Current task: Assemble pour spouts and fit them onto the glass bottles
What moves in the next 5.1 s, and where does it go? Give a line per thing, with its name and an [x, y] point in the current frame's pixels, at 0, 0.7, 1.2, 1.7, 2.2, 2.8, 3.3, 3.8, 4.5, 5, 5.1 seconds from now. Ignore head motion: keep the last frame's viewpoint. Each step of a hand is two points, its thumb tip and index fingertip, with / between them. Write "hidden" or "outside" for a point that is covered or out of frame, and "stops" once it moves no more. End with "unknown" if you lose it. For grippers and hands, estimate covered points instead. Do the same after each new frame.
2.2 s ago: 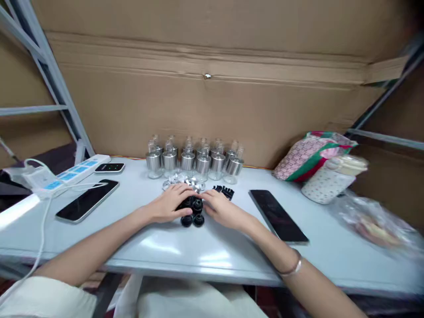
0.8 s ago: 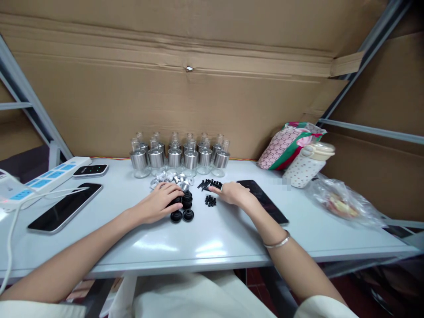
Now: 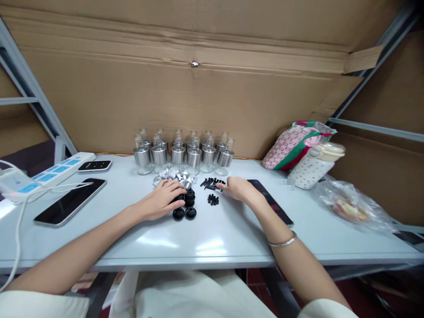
silver metal pour spout: hidden hidden hidden hidden hidden [162, 174] [194, 200] [198, 191] [197, 189] [195, 195] [195, 196]
left hand: [185, 200]/[187, 196] [185, 201]/[187, 196] [185, 201]/[188, 194] [185, 201]/[190, 193] [185, 198]/[189, 193] [165, 172]/[166, 172] [193, 199]/[193, 199] [194, 189]/[191, 184] [193, 201]/[198, 192] [190, 205]/[198, 198] [190, 204]/[198, 197]
right hand: [217, 184]/[227, 188] [223, 183]/[221, 187] [223, 182]/[224, 185] [216, 186]/[216, 188] [215, 181]/[216, 180] [214, 177]/[215, 178] [197, 208]/[189, 189] [199, 201]/[202, 191] [201, 184]/[202, 185] [216, 193]/[211, 196] [216, 191]/[212, 195]

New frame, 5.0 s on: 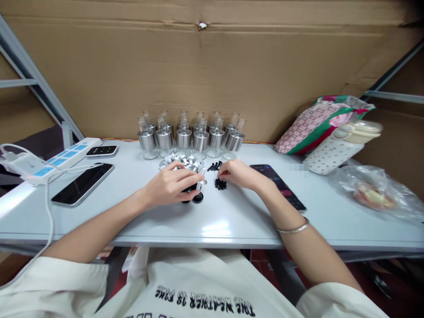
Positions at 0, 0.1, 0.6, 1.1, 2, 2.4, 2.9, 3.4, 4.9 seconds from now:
silver metal pour spout: [202, 179] [202, 180] [202, 180] [203, 179] [208, 170] [212, 161] stops
round black stopper: hidden hidden hidden hidden hidden hidden hidden [176, 173] [184, 168]
thin black vent tube: [219, 174] [219, 174] [216, 169] [208, 169] stops
left hand: [196, 189]/[204, 182] [196, 188]/[205, 181] [195, 184]/[205, 182] [198, 185]/[204, 180] [181, 164]/[190, 160] [173, 161]/[176, 162] [174, 168]/[166, 170] [185, 174]/[178, 173] [180, 172]/[189, 165]
right hand: [223, 177]/[218, 181] [223, 176]/[219, 180] [219, 171]/[217, 173] [209, 166]/[211, 167] [216, 157]/[207, 165] [219, 145]/[214, 155] [218, 143]/[215, 155] [217, 144]/[217, 155] [216, 149]/[214, 156]

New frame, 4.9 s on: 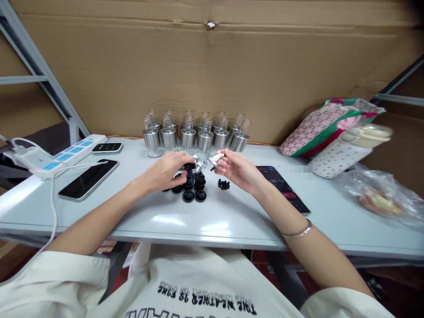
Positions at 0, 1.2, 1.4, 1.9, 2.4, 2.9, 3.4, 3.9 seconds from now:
silver metal pour spout: [215, 160] [210, 165] [211, 169] [213, 174] [211, 177] [210, 177] [209, 178] [197, 164]
round black stopper: [188, 167] [198, 170] [200, 175] [205, 182] [207, 183] [205, 182] [204, 182] [196, 167]
left hand: [184, 170]/[194, 164] [191, 178]/[204, 184] [194, 182]/[205, 188] [200, 189]/[211, 193] [201, 191]/[214, 172] [199, 190]/[214, 177] [201, 187]/[210, 178] [197, 170]/[197, 161]
right hand: [221, 148]/[219, 155] [218, 158]/[215, 160] [217, 161]/[214, 165] [217, 163]/[216, 166] [215, 166]/[213, 170] [214, 167]/[212, 171] [211, 169]/[209, 170] [201, 170]/[201, 164]

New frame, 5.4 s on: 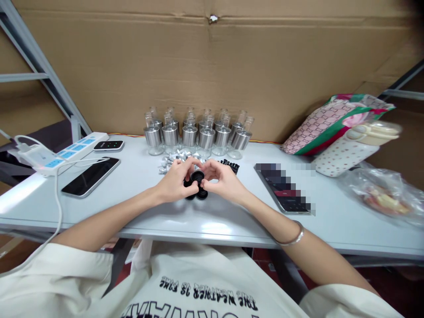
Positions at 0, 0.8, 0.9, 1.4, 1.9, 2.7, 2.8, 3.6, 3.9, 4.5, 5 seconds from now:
silver metal pour spout: [197, 172] [202, 171] [203, 170] [202, 169] [200, 172] [201, 173] [202, 173] [204, 172] [208, 171] [207, 169] [208, 167]
black spout cap with tether: hidden hidden hidden hidden hidden [230, 165] [230, 165] [210, 163] [209, 165] [211, 161] [213, 161]
left hand: [197, 183]/[201, 170] [196, 177]/[198, 171] [197, 177]/[199, 172] [202, 181]/[203, 170] [193, 179]/[203, 172] [200, 180]/[206, 174] [199, 179]/[206, 174] [199, 178]/[207, 175] [203, 182]/[209, 179] [201, 178]/[210, 176] [201, 178]/[211, 174]
right hand: [203, 184]/[202, 174] [203, 182]/[209, 173] [201, 182]/[211, 173] [202, 183]/[213, 173] [229, 155]/[225, 157] [232, 169]/[231, 171] [233, 170]/[232, 171] [213, 168]/[217, 173] [212, 170]/[214, 174] [216, 167]/[215, 172] [216, 166]/[215, 171]

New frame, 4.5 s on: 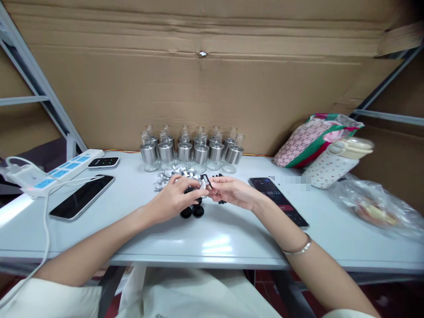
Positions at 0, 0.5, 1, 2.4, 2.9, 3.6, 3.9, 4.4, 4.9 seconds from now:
left hand: [196, 196]/[205, 193] [196, 196]/[206, 192] [195, 196]/[205, 191] [198, 204]/[206, 196] [197, 203]/[203, 195] [197, 200]/[205, 192] [200, 204]/[206, 196] [195, 198]/[208, 199] unknown
right hand: [211, 186]/[210, 190] [210, 184]/[210, 189] [211, 183]/[213, 189] [208, 187]/[207, 195] [206, 186]/[197, 189] [206, 183]/[197, 186] [206, 189]/[199, 192] [208, 180]/[201, 191] [205, 180]/[205, 190]

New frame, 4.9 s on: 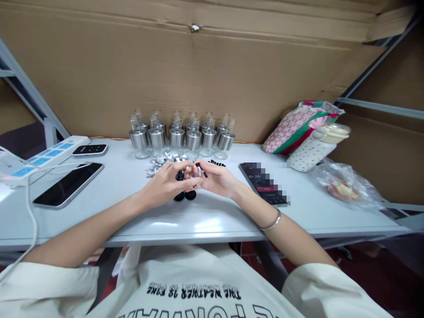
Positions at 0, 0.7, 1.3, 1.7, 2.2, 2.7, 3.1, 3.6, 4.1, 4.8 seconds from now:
glass bottle with steel sleeve: [225, 141] [225, 141] [224, 140] [235, 130] [203, 204] [206, 204] [206, 204] [206, 205] [224, 168] [223, 139]
silver metal pour spout: [197, 174] [197, 176] hidden hidden hidden [225, 163] [211, 169] [209, 182] [243, 111] [227, 118]
round black stopper: hidden hidden [227, 125] [226, 139] [221, 185] [216, 182] [210, 179] [207, 187] [242, 115] hidden
right hand: [197, 163]/[196, 172] [191, 161]/[192, 172] [226, 125]/[225, 120] [233, 116]/[238, 110] [200, 188]/[199, 180] [222, 128]/[229, 165] [207, 133]/[200, 132] [203, 165]/[195, 176] [217, 132]/[228, 112] [221, 121]/[226, 111]

